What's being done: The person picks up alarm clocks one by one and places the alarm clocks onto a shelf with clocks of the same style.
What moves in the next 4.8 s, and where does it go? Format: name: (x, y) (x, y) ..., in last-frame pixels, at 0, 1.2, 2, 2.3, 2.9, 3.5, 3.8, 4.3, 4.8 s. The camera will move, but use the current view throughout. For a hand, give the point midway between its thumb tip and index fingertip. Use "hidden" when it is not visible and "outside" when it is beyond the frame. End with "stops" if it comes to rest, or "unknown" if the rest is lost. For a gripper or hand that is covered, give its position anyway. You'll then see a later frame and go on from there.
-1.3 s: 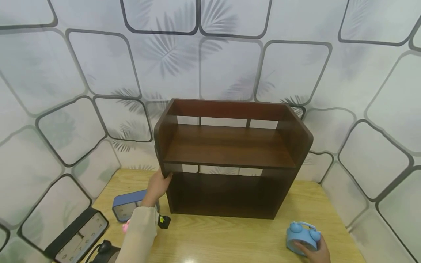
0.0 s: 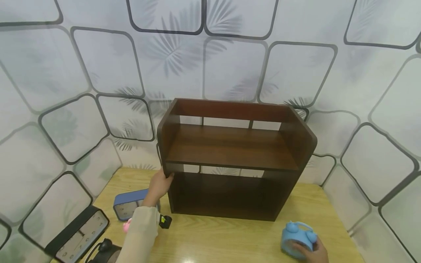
light blue twin-bell alarm clock: (298, 241) (307, 194) (265, 150) (242, 141) (213, 133) (196, 135) stops
right hand: (298, 238) (309, 187) (266, 145) (244, 135) (213, 128) (196, 130) stops

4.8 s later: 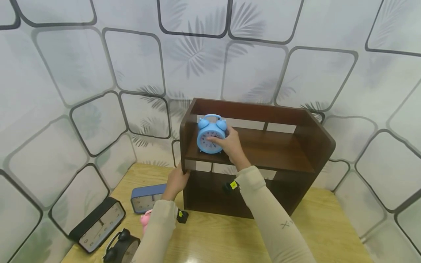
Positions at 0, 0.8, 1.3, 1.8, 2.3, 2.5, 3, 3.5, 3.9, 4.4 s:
light blue twin-bell alarm clock: (211, 135) (212, 136) (211, 136) (209, 135) (206, 133) stops
right hand: (212, 129) (219, 135) (219, 135) (216, 134) (213, 132) stops

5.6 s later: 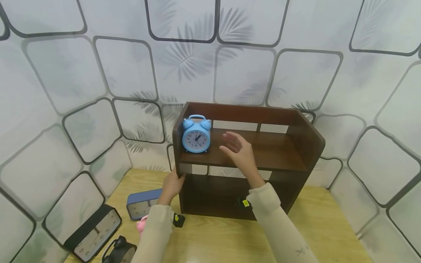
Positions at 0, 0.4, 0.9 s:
right hand: (222, 140) (231, 149) (243, 175)

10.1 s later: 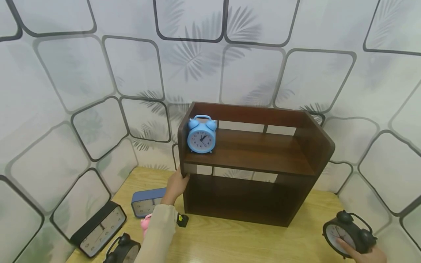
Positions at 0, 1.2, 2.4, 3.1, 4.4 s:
black twin-bell alarm clock: (347, 237) (331, 201) (301, 160) (276, 146) (242, 138)
right hand: (344, 241) (327, 199) (299, 160) (276, 146) (242, 137)

